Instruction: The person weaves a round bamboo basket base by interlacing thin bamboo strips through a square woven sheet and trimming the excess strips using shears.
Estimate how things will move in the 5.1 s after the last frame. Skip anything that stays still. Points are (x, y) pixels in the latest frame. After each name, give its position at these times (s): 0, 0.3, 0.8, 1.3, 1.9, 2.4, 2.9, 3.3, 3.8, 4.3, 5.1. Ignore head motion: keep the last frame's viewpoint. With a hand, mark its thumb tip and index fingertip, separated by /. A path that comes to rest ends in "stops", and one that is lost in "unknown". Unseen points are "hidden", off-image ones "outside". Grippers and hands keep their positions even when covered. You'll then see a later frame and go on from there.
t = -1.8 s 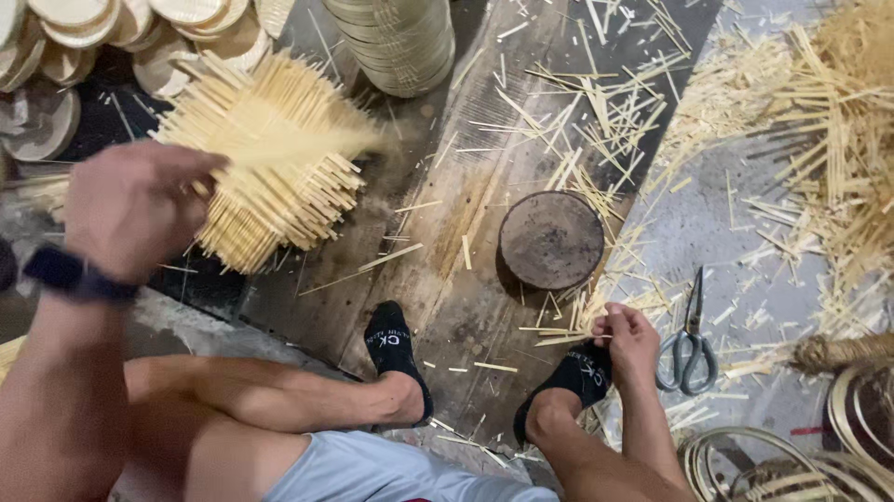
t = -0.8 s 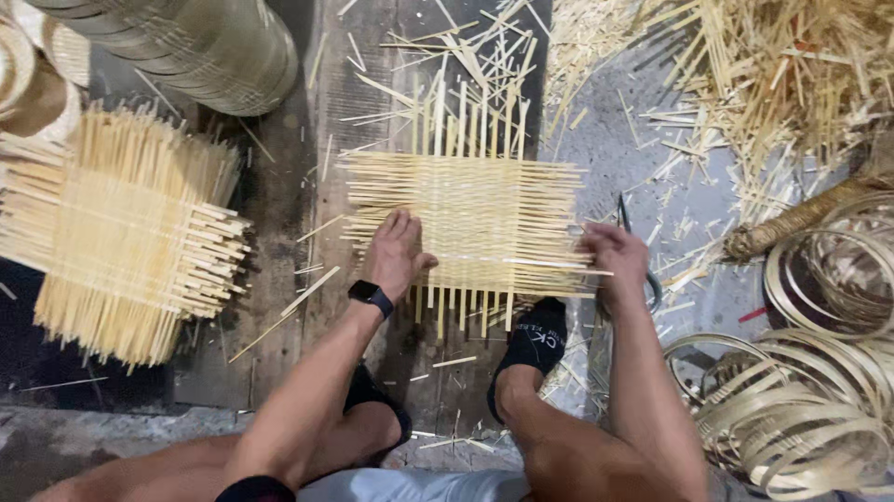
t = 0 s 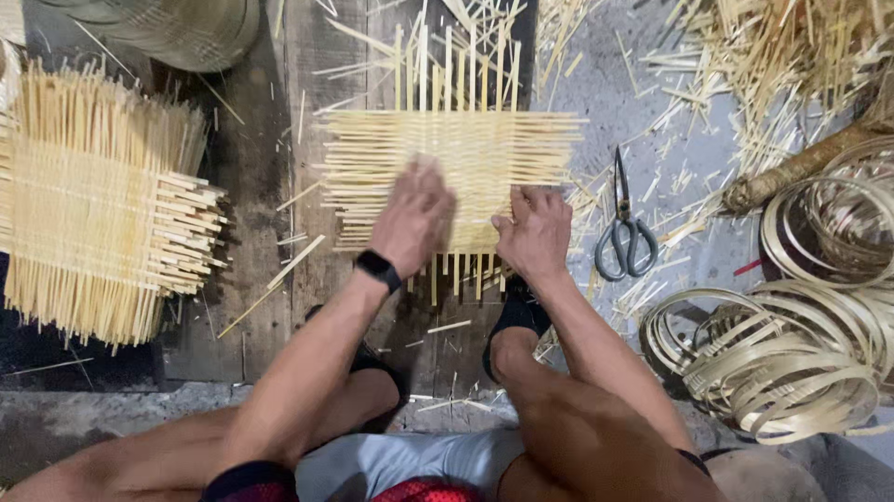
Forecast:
single bamboo hoop: hidden hidden hidden hidden (724, 231) (753, 232) (574, 372) (564, 395) (522, 377) (478, 230) (472, 239)
bunch of bamboo hoops: (821, 230) (821, 230) (821, 230) (704, 241) (716, 230) (700, 238) stops
left hand: (408, 207)/(436, 171) (439, 231)/(459, 203) (436, 246)/(449, 205) (435, 248)/(448, 206) (432, 248)/(445, 204) (500, 208)/(495, 179) (521, 236)/(519, 194) (534, 347)/(583, 336) (493, 214)/(508, 245) (404, 186)/(429, 204) (387, 185)/(401, 217)
right hand: (498, 219)/(514, 189) (495, 222)/(515, 194) (830, 225)/outside (654, 267)/(651, 261) (690, 256)/(691, 248) (672, 253)/(664, 264) (570, 287)/(576, 271) (568, 311)/(569, 308) (503, 304)/(497, 294) (577, 186)/(560, 190) (571, 194)/(533, 211)

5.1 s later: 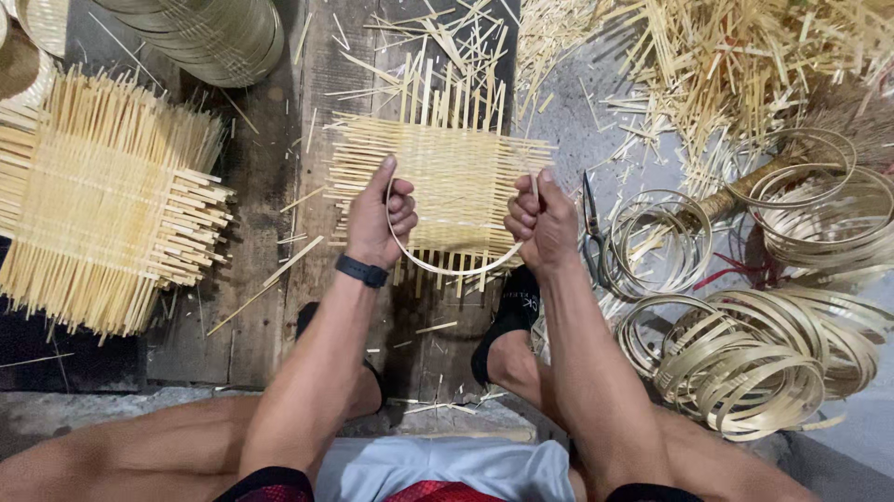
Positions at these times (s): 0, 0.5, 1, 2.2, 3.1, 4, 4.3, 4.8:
woven bamboo sheet: (447, 188) (447, 188) (447, 188) (447, 188) (444, 159) (451, 154) (420, 196) (430, 191)
metal shears: (594, 237) (594, 237) (594, 237) (594, 237) (594, 237) (594, 237) (594, 237) (586, 203)
single bamboo hoop: (461, 209) (448, 185) (445, 189) (438, 192) (446, 182) (460, 128) (420, 197) (429, 193)
left hand: (387, 159)/(398, 189) (381, 169)/(381, 169) (392, 188)/(385, 178) (386, 194)/(376, 188) (437, 132)/(442, 130) (460, 139)/(442, 116) (409, 262)/(423, 249) (468, 217)/(439, 159)
right hand: (546, 170)/(514, 186) (506, 187)/(513, 180) (501, 190)/(503, 181) (491, 190)/(498, 186) (430, 212)/(438, 186) (613, 152)/(624, 163) (544, 253)/(542, 248) (558, 242)/(598, 235)

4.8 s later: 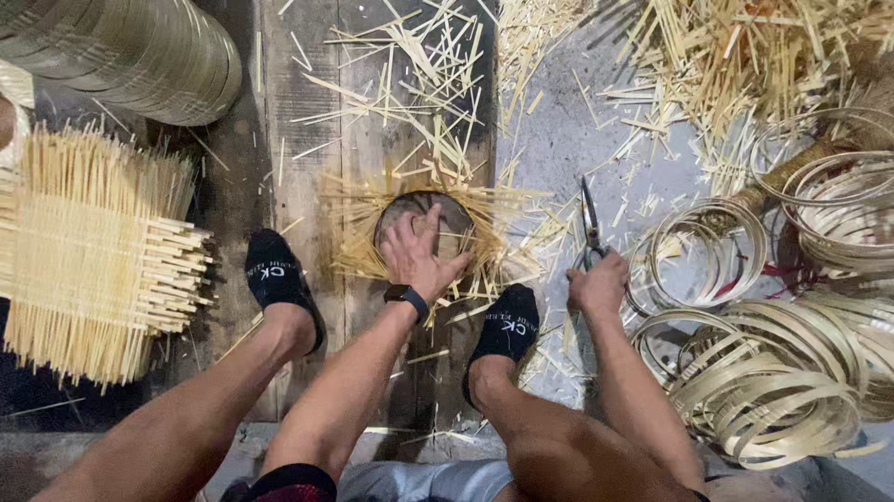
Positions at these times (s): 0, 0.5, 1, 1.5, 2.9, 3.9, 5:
woven bamboo sheet: (426, 234) (441, 230) (446, 224) (446, 236) (450, 232) (445, 220) (448, 224)
round wooden mold: (426, 231) (443, 224) (450, 220) (447, 235) (457, 232) (444, 220) (449, 223)
metal shears: (592, 237) (580, 271) (510, 219) (523, 220) (528, 219) (530, 214) (520, 204)
single bamboo hoop: (426, 234) (442, 225) (447, 223) (447, 235) (455, 232) (444, 220) (449, 223)
left hand: (467, 257)/(435, 200) (455, 272)/(470, 222) (474, 248)/(446, 200) (462, 267)/(464, 215) (455, 266)/(467, 211) (475, 245)/(455, 208) (472, 258)/(473, 216)
right hand: (569, 270)/(612, 261) (577, 306)/(593, 293) (528, 246)/(550, 228) (547, 232)/(560, 221) (545, 250)/(566, 224) (543, 238)/(566, 225) (544, 212)/(549, 206)

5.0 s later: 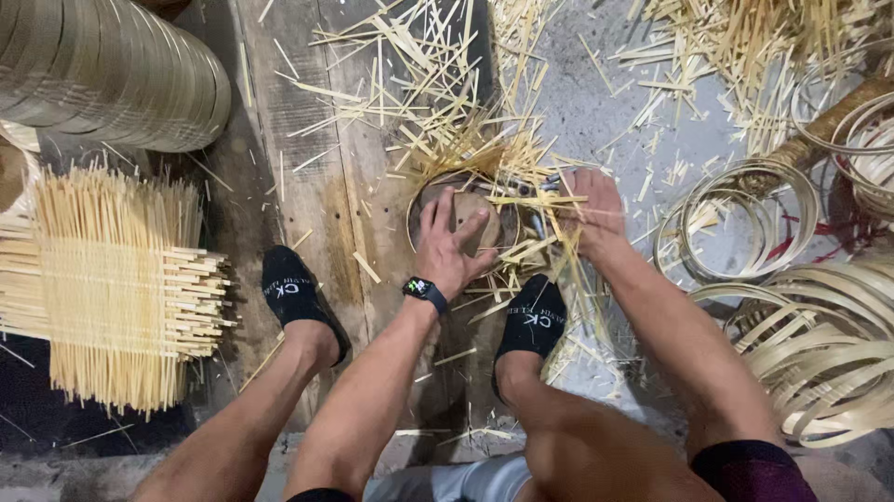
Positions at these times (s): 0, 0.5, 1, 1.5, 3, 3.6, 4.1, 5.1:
woven bamboo sheet: (464, 223) (464, 222) (459, 227) (459, 228) (485, 247) (472, 250) (476, 225) (434, 226)
round wooden mold: (462, 223) (464, 222) (458, 227) (461, 228) (488, 248) (473, 251) (476, 226) (590, 218)
metal shears: (538, 192) (540, 189) (540, 192) (537, 196) (627, 167) stops
single bamboo hoop: (462, 223) (463, 222) (457, 227) (459, 228) (485, 247) (472, 250) (476, 225) (434, 226)
left hand: (491, 256)/(486, 212) (494, 256)/(465, 195) (478, 270)/(481, 208) (462, 279)/(487, 216) (494, 189)/(491, 187) (427, 243)/(422, 241) (443, 259)/(446, 256) (382, 201)/(390, 227)
right hand: (565, 197)/(570, 190) (558, 199)/(571, 187) (560, 207)/(580, 202) (566, 206)/(578, 196) (524, 230)/(527, 233) (520, 263)/(521, 264) (515, 251)/(512, 263) (586, 228)/(630, 206)

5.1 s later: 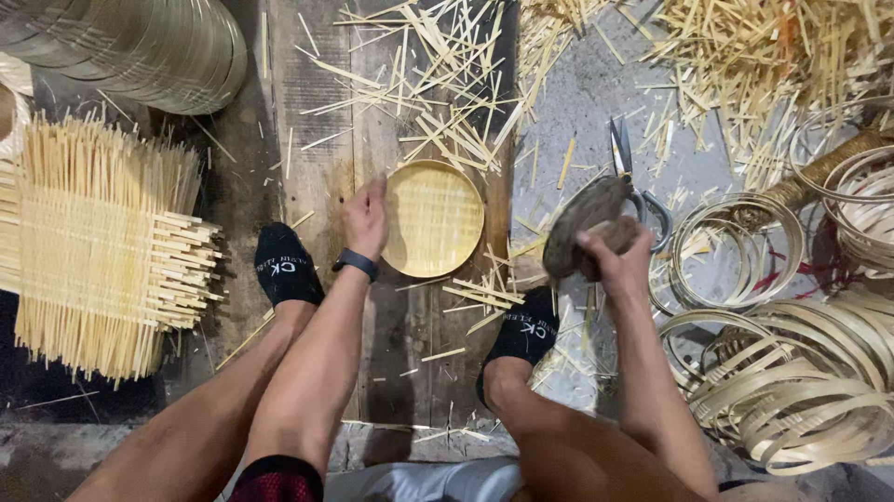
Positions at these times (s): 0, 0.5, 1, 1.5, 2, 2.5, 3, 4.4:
woven bamboo sheet: (430, 219) (446, 165) outside outside outside outside outside outside
single bamboo hoop: (430, 219) (446, 165) outside outside outside outside outside outside
tall stack of bamboo trays: (140, 49) (140, 49) (140, 49) (140, 49) (140, 49) outside outside outside
left hand: (383, 186)/(386, 214) (426, 229)/(437, 207) outside outside outside (144, 37)/(183, 33) (42, 29)/(74, 8) outside
right hand: (584, 237)/(625, 222) (569, 243)/(639, 209) (567, 240)/(640, 207) (566, 234)/(640, 200) (489, 123)/(504, 103) (298, 18)/(300, 25) outside (204, 44)/(233, 65)

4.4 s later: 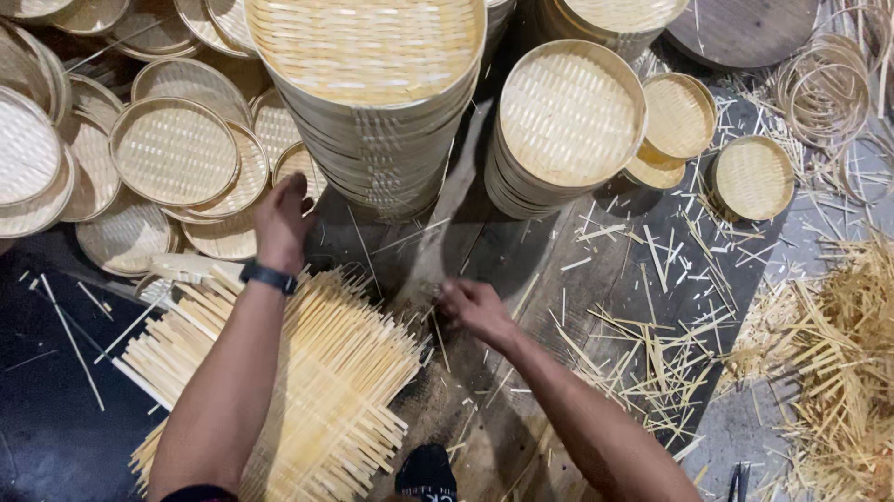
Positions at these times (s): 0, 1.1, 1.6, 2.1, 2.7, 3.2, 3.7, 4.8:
round wooden mold: outside outside outside (574, 471) (572, 479) (572, 479) hidden hidden
woven bamboo sheet: (286, 397) (286, 397) (286, 397) (286, 397) (271, 386) (297, 392) outside (558, 477)
left hand: (298, 177)/(297, 178) outside/(206, 501) outside (522, 439)/(519, 428) (307, 436)/(324, 415) (266, 386)/(254, 391) outside outside
right hand: (449, 284)/(445, 292) outside outside (598, 500)/(587, 490) outside outside outside outside

